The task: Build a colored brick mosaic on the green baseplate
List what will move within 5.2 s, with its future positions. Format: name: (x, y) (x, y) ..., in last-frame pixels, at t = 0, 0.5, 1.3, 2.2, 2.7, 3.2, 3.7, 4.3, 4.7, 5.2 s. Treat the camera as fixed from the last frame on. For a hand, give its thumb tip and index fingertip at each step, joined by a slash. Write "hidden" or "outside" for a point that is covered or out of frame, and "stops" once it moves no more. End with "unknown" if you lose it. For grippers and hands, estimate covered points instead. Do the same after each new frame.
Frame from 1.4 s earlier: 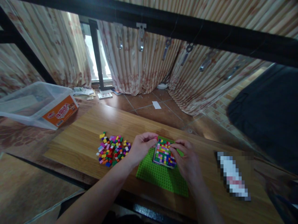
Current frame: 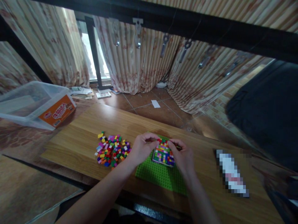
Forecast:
small red brick: (159, 141) (166, 142) (164, 142) (166, 142) (166, 142) (166, 142) (166, 142) (166, 142) (166, 142) hidden
left hand: (161, 143)/(161, 142) (165, 144)/(166, 143) (162, 142)/(164, 138) (160, 138)/(162, 136) (119, 139)/(123, 139) (128, 137)/(131, 139) (160, 143)/(163, 146) (160, 143)/(165, 139) stops
right hand: (169, 142)/(168, 142) (168, 142)/(167, 141) (166, 141)/(165, 141) (176, 139)/(170, 137) (183, 140)/(176, 140) (182, 139)/(178, 140) (178, 140)/(175, 139) (175, 140)/(172, 139) (169, 141)/(168, 138) (163, 141)/(164, 139)

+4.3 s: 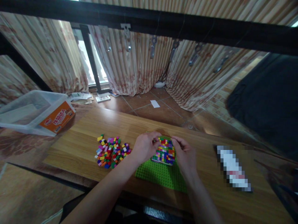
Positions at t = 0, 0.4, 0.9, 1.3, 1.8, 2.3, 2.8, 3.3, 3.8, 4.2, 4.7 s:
small yellow brick: hidden hidden hidden hidden hidden hidden hidden hidden (158, 143) (162, 142) (174, 140)
small purple brick: hidden hidden hidden hidden hidden hidden hidden hidden (158, 140) (159, 141) (150, 135)
left hand: (159, 143)/(163, 138) (158, 142)/(163, 137) (158, 142)/(162, 138) (158, 144)/(162, 139) (157, 143)/(162, 138) (126, 135)/(128, 138) (123, 147)/(128, 148) (126, 141)/(129, 143) (158, 141)/(158, 140) (162, 142)/(161, 140) (153, 137)/(153, 136)
right hand: (173, 139)/(171, 138) (167, 140)/(166, 137) (161, 140)/(163, 138) stops

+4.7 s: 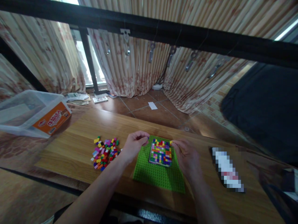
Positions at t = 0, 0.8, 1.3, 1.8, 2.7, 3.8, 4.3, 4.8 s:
small yellow brick: (171, 142) (165, 145) (164, 144) (164, 144) hidden hidden hidden hidden
small purple brick: (148, 138) (152, 141) (152, 141) (152, 141) (157, 143) (167, 147) (166, 147) hidden
left hand: (151, 139)/(151, 138) (152, 143)/(154, 143) (152, 144)/(155, 143) (152, 144)/(155, 143) (159, 143)/(157, 140) (153, 142)/(153, 141) stops
right hand: (172, 143)/(169, 144) (167, 144)/(167, 147) (170, 141)/(169, 141) (165, 142)/(163, 143) (158, 147)/(157, 144) (168, 147)/(168, 147) (166, 145)/(170, 146) (170, 141)/(167, 144)

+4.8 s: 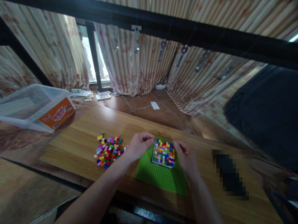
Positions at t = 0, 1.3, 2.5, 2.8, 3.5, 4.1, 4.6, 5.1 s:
small green brick: (102, 134) hidden (161, 149) (164, 146) (167, 152) (176, 147) (173, 147) (173, 145)
small yellow brick: (101, 136) hidden (161, 153) (161, 148) hidden hidden hidden hidden
small yellow brick: (99, 138) hidden (158, 155) (157, 152) hidden hidden hidden hidden
left hand: (155, 141)/(155, 141) (103, 132)/(99, 133) (159, 151)/(160, 150) (161, 145)/(163, 150) (164, 152)/(161, 155) (159, 143)/(154, 147) stops
right hand: (174, 142)/(171, 144) (174, 144)/(171, 145) (162, 148)/(155, 145) (164, 147)/(160, 146) (167, 152)/(164, 152) (176, 147)/(174, 147) (172, 146)/(172, 146) (174, 144)/(174, 144)

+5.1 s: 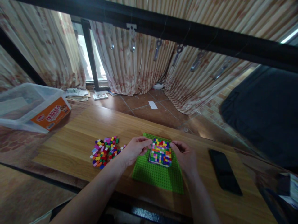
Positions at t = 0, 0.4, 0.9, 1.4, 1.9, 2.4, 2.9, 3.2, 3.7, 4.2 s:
small yellow brick: hidden hidden hidden hidden (159, 146) (180, 146) (172, 145) stops
left hand: (155, 142)/(150, 146) (155, 142)/(151, 147) (157, 144)/(153, 148) (157, 141)/(151, 149) (160, 146)/(157, 154) (147, 144)/(149, 139) (151, 141)/(151, 141) (153, 139)/(150, 144) (148, 139)/(150, 141) (154, 141)/(152, 140)
right hand: (171, 143)/(171, 143) (169, 143)/(169, 144) (169, 144)/(168, 144) (171, 143)/(169, 142) (160, 149)/(156, 148) (181, 146)/(180, 146) (171, 146)/(171, 147) (173, 144)/(172, 147) (171, 143)/(169, 145) (172, 143)/(169, 145)

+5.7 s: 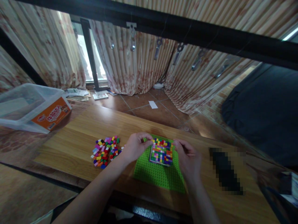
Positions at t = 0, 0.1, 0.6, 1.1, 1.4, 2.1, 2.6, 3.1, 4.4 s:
small yellow brick: (153, 141) (153, 141) hidden hidden hidden hidden (144, 145) (148, 148) (162, 147)
left hand: (153, 142)/(154, 143) (153, 142)/(155, 143) (153, 142)/(155, 143) (154, 141)/(156, 144) (155, 141)/(155, 143) (157, 140)/(158, 139) (149, 129)/(152, 133) (147, 127)/(157, 134) (158, 142)/(159, 137)
right hand: (175, 142)/(171, 142) (176, 141)/(173, 142) (163, 145)/(160, 140) (159, 147)/(156, 142) (159, 146)/(155, 142) (159, 145)/(155, 141) (165, 145)/(160, 141) (150, 151)/(147, 144) (164, 146)/(163, 146)

